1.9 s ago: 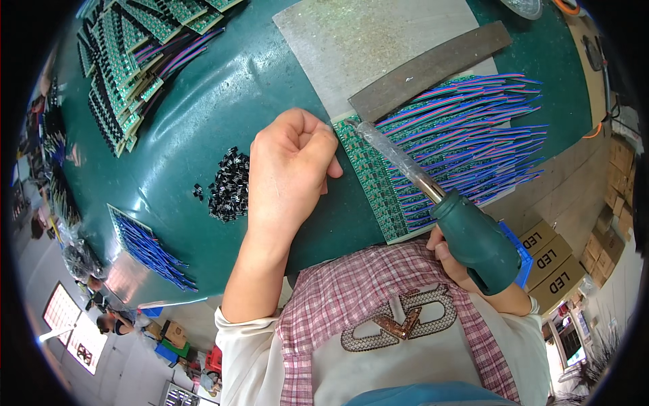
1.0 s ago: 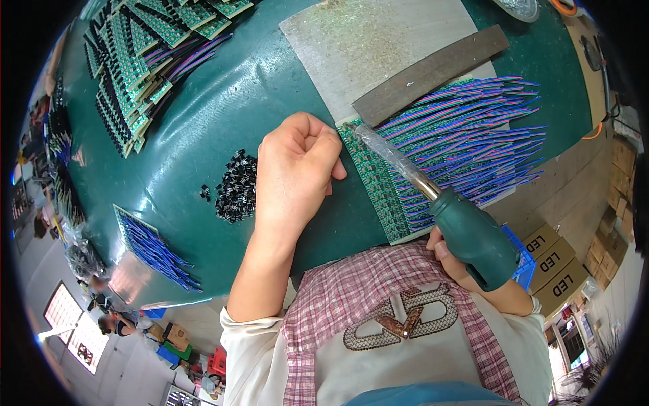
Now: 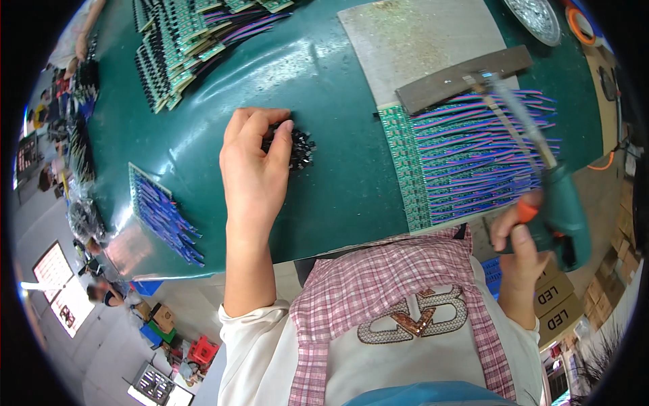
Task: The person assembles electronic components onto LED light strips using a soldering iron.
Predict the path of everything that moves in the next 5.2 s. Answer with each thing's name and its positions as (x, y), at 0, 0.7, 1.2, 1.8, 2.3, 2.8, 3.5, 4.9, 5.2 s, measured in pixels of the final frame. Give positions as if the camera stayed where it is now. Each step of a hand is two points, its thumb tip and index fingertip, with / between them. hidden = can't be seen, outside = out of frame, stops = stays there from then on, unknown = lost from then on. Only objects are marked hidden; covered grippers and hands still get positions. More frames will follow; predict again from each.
green soldering gun: (560, 198) (487, 219) (497, 215) (491, 177) (475, 169) (467, 180) (488, 226) (483, 232) (482, 228)
small black electronic component: hidden hidden hidden (427, 211) (433, 229) (429, 220) (381, 124) hidden hidden
left hand: (285, 125)/(282, 116) (279, 123)/(277, 119) (277, 122)/(275, 117) (412, 217)/(419, 209) (419, 233)/(426, 214) (413, 224)/(414, 225) (378, 124)/(378, 137) stops
right hand: (516, 229)/(524, 189) (448, 240)/(450, 233) (455, 244)/(461, 219) (449, 229)/(451, 191) (436, 230)/(434, 206) (436, 223)/(441, 191) (450, 246)/(460, 219) (450, 246)/(455, 234) (446, 249)/(452, 235)

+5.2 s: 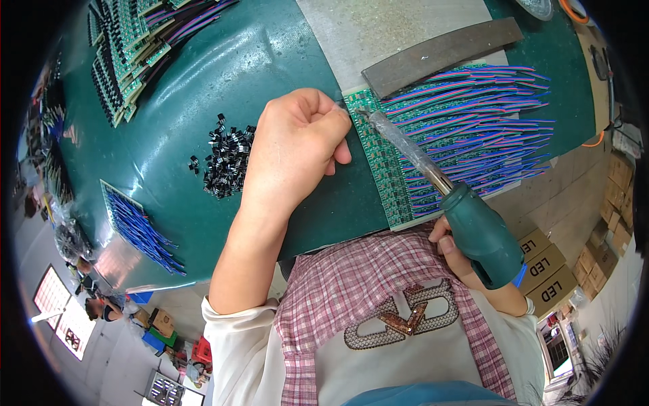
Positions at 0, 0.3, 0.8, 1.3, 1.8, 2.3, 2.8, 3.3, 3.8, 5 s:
green soldering gun: (469, 215) (468, 213) (466, 214) (479, 207) (496, 203) (491, 199) (454, 167) (466, 174) (475, 220) (475, 221)
small black electronic component: hidden hidden hidden hidden hidden (333, 173) (413, 216) (384, 169) (353, 125) hidden
right hand: (431, 239)/(437, 224) (429, 241)/(433, 221) (428, 240)/(433, 225) (439, 239)/(442, 218) (452, 232)/(453, 203) (436, 241)/(443, 198) (414, 221)/(416, 196) (423, 228)/(423, 199) (428, 243)/(436, 225) (432, 244)/(438, 224)

